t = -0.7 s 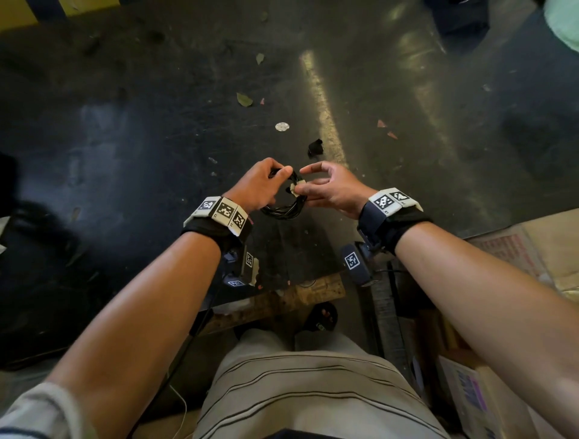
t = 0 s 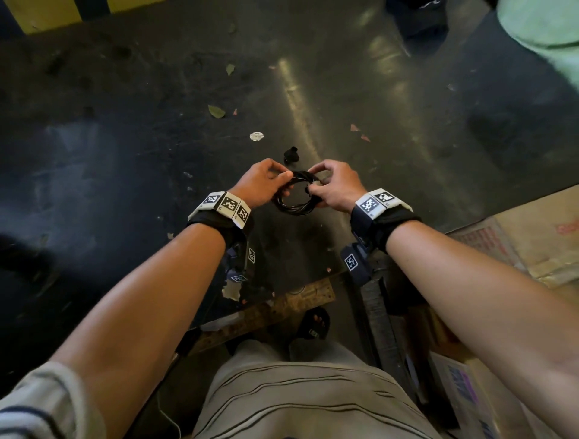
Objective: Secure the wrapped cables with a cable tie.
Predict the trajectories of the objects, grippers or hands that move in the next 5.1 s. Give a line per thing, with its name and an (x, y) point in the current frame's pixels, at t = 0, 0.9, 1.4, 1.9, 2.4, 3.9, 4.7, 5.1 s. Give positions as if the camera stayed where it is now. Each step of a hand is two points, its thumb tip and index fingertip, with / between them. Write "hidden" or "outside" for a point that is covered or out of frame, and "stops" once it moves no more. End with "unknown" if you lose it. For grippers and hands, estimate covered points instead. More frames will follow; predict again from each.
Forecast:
coiled black cable: (296, 193) (340, 174) (319, 180) (307, 183) (303, 186) (291, 187) (281, 197) (278, 206)
black cable tie strap: (290, 156) (292, 156) (288, 184) (277, 189) (285, 194) (274, 197) (268, 202) (262, 206)
left hand: (291, 172)/(287, 171) (290, 161)/(287, 157) (286, 179)/(286, 180) (282, 184)/(285, 185) (274, 193)/(288, 192) (264, 198)/(271, 197) (266, 205)/(264, 205) (276, 210)/(263, 212)
right hand: (308, 190)/(306, 177) (351, 172)/(353, 160) (332, 178)/(332, 164) (321, 181)/(320, 167) (317, 183)/(316, 170) (303, 181)/(300, 171) (292, 196)/(294, 185) (289, 206)/(290, 193)

